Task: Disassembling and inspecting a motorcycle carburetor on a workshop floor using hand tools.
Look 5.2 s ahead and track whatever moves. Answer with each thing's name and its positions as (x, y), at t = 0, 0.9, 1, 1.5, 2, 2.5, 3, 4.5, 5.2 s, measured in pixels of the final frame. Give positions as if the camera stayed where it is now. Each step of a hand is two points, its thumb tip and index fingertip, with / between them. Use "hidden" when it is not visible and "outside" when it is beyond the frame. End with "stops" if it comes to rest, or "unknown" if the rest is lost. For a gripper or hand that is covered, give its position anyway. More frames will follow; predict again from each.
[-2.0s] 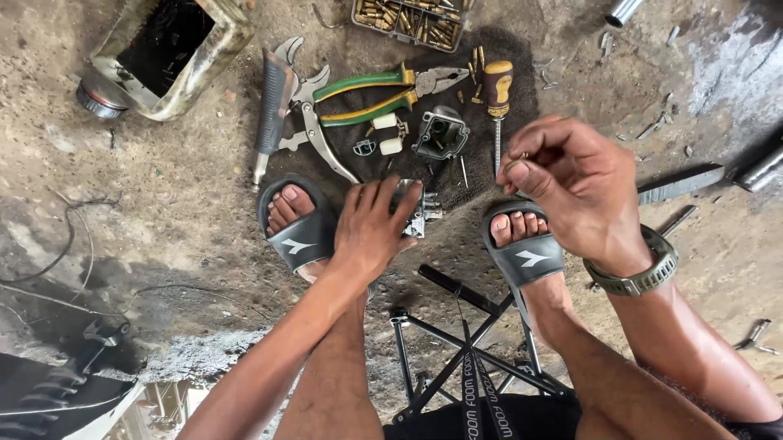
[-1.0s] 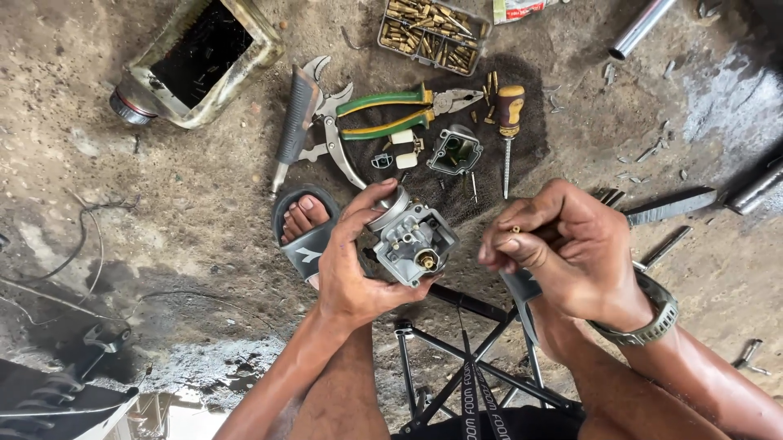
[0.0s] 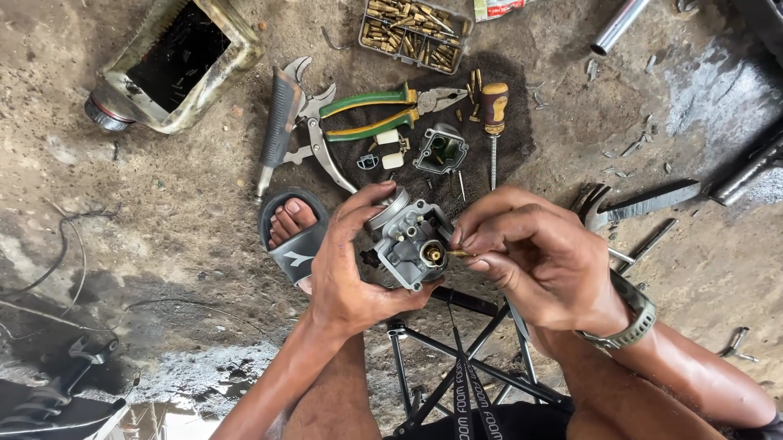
silver carburetor body: (409, 238) (386, 227) (374, 224) (394, 222) (395, 225) (400, 227) (404, 225) stops
yellow and brown handled screwdriver: (493, 127) (493, 127) (493, 127) (493, 127) (536, 110) (609, 248) (600, 249) (570, 233) (566, 244)
left hand: (441, 282)/(380, 208) (421, 264)/(350, 198) (408, 261)/(338, 201) (425, 257)/(357, 197) (427, 260)/(360, 195) (424, 266)/(363, 198) (428, 265)/(369, 197) (433, 272)/(378, 194) (431, 270)/(379, 196)
right hand: (476, 263)/(475, 247) (568, 130)/(558, 120) (531, 142)/(524, 130) (493, 162)/(503, 147) (518, 147)/(521, 144) (527, 255)/(510, 238) (514, 254)/(498, 248) (490, 248)/(469, 232) (480, 257)/(457, 225)

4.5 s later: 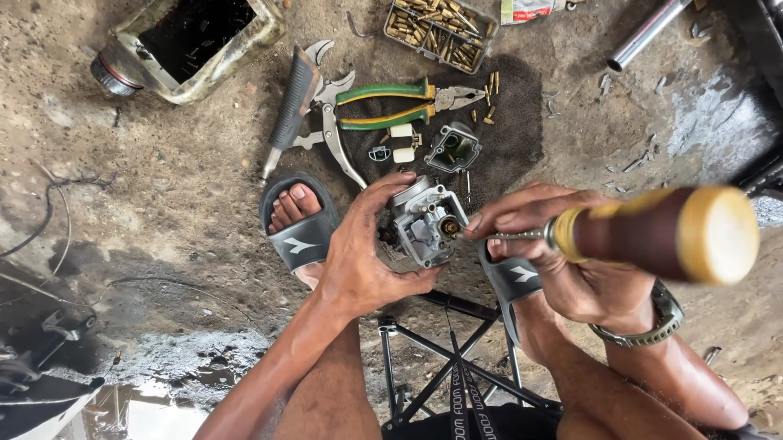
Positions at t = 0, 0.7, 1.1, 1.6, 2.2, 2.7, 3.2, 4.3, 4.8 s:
silver carburetor body: (425, 221) (424, 223) (426, 221) (422, 222) (424, 224) (424, 226) (418, 237) (400, 254) (400, 252)
yellow and brown handled screwdriver: (606, 235) (603, 245) (581, 251) (590, 244) (582, 251) (574, 232) (547, 277) (537, 292) (539, 284)
left hand: (442, 270)/(397, 187) (441, 268)/(398, 189) (440, 267)/(400, 186) (438, 268)/(399, 185) (441, 272)/(396, 189) (436, 271)/(404, 191) (430, 281)/(401, 203) (406, 295)/(385, 243) (402, 278)/(384, 241)
right hand: (519, 245)/(496, 229) (508, 254)/(486, 221) (509, 271)/(491, 238) (511, 255)/(479, 230) (512, 259)/(480, 247) (595, 271)/(559, 194) (555, 315)/(565, 277) (532, 318)/(534, 289) (532, 305)/(539, 287)

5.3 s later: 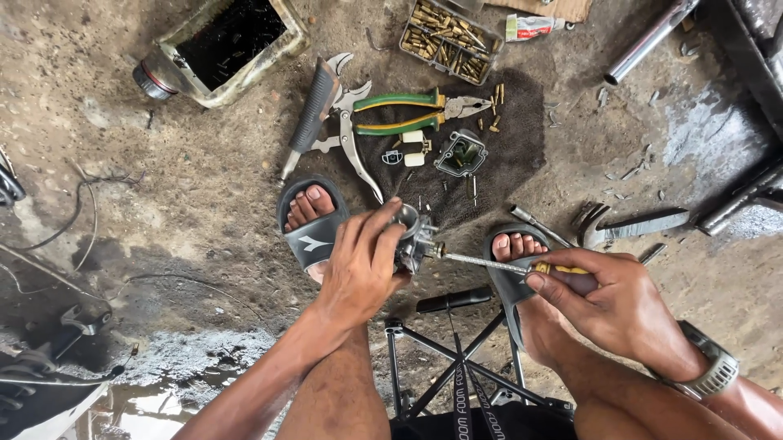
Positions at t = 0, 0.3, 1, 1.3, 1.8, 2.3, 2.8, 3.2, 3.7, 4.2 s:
silver carburetor body: (411, 238) (388, 221) (316, 220) (310, 232) (302, 241) (217, 342) hidden hidden outside outside
yellow and brown handled screwdriver: (538, 270) (589, 191) (523, 149) stops
cream plastic twin float: (415, 148) (415, 148) (415, 148) (415, 148) (415, 148) (413, 162) hidden hidden (447, 255) (406, 242)
left hand: (408, 255)/(396, 226) (405, 254)/(369, 200) (362, 249)/(274, 211) (356, 260)/(268, 219) (347, 268)/(262, 228) (291, 377)/(122, 312) unknown
right hand: (538, 284)/(540, 263) (600, 205)/(591, 192) (535, 158)/(516, 157) (449, 151)/(434, 141) (425, 164)/(419, 131) (426, 179)/(406, 144) unknown

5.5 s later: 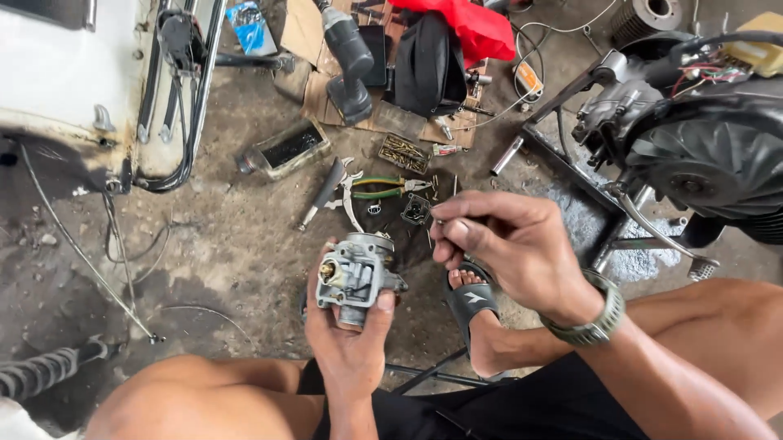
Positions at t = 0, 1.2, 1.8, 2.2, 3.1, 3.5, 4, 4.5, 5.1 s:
silver carburetor body: (356, 277) (438, 328) (445, 321) (359, 303) (291, 289) (301, 291) (340, 291) (380, 336) (396, 335)
cream plastic twin float: (380, 242) (380, 242) (380, 242) (380, 242) (381, 243) (382, 242) (413, 216) (480, 314) (440, 334)
small silver float needle valve: (439, 222) (544, 294) (531, 280) (512, 233) hidden hidden hidden hidden hidden
left hand: (387, 294)/(330, 247) (469, 370)/(417, 285) (475, 361)/(434, 286) (383, 323)/(328, 286) (300, 296)/(263, 278) (319, 291)/(270, 281) (367, 309)/(282, 267) (419, 358)/(330, 300) (436, 355)/(368, 303)
right hand: (451, 230)/(437, 216) (555, 310)/(558, 298) (539, 295)/(545, 279) (517, 241)/(524, 232) (383, 251)/(399, 250) (380, 256)/(398, 250) (421, 237)/(431, 217) (486, 340)/(501, 289) (448, 364)/(469, 314)

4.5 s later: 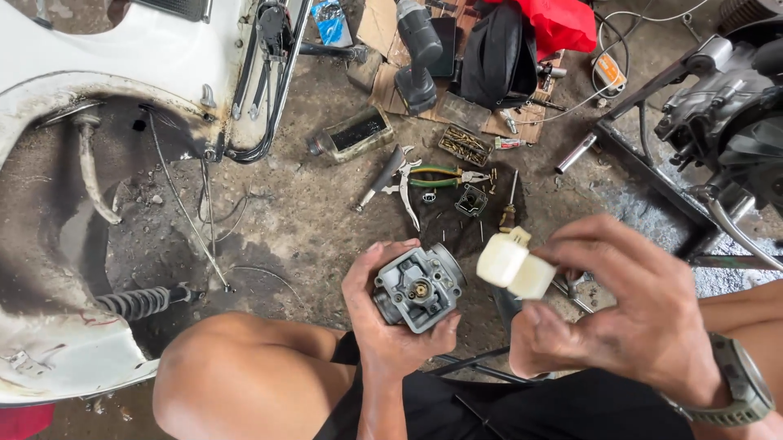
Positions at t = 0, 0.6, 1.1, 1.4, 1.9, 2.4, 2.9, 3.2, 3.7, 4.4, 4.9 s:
silver carburetor body: (418, 287) (434, 289) (455, 305) (457, 304) (449, 302) (485, 303) (488, 301) stops
cream plastic twin float: (515, 266) (471, 283) (487, 270) (480, 277) (437, 285) (484, 289) (489, 284) (489, 284) (490, 285) stops
left hand: (454, 313)/(377, 248) (470, 313)/(411, 256) (485, 313)/(448, 259) (490, 311)/(448, 260) (462, 311)/(417, 255) (503, 320)/(468, 253) (505, 314)/(473, 251) (508, 315)/(475, 252) stops
right hand: (522, 303)/(543, 257) (481, 320)/(507, 275) (493, 307)/(519, 274) (490, 316)/(516, 279) (531, 272)/(515, 263) (527, 277)/(522, 260) (524, 280)/(535, 265) (528, 278)/(539, 262) (527, 281)/(536, 263) (528, 281)/(539, 263) (527, 278)/(530, 258)

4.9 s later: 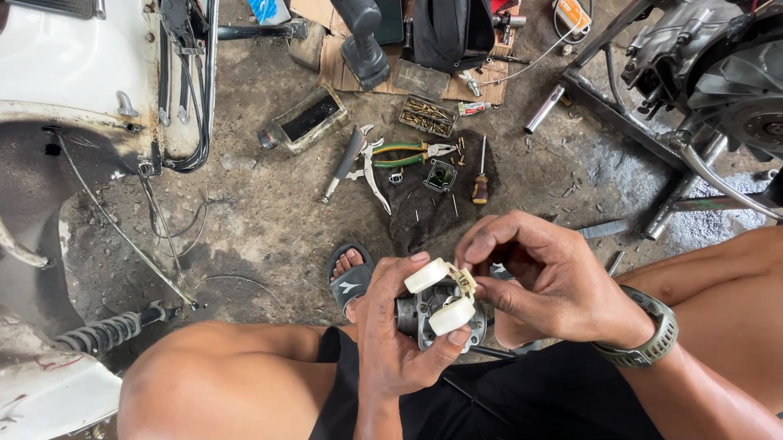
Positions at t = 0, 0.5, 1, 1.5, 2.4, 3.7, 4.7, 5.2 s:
silver carburetor body: (440, 315) (439, 309) (434, 302) (432, 314) (338, 300) (338, 303) hidden hidden
cream plastic twin float: (442, 295) (453, 299) (480, 269) (457, 291) (291, 292) (292, 294) hidden hidden
left hand: (461, 329)/(424, 259) (481, 345)/(411, 255) (463, 342)/(400, 253) (456, 332)/(416, 249) (308, 322)/(272, 277) (306, 327)/(272, 279) unknown
right hand: (478, 283)/(479, 260) (481, 337)/(460, 259) (519, 299)/(485, 225) (492, 322)/(470, 255) (471, 265)/(465, 264) (435, 231)/(435, 219) (432, 228)/(431, 224) (442, 230)/(429, 216)

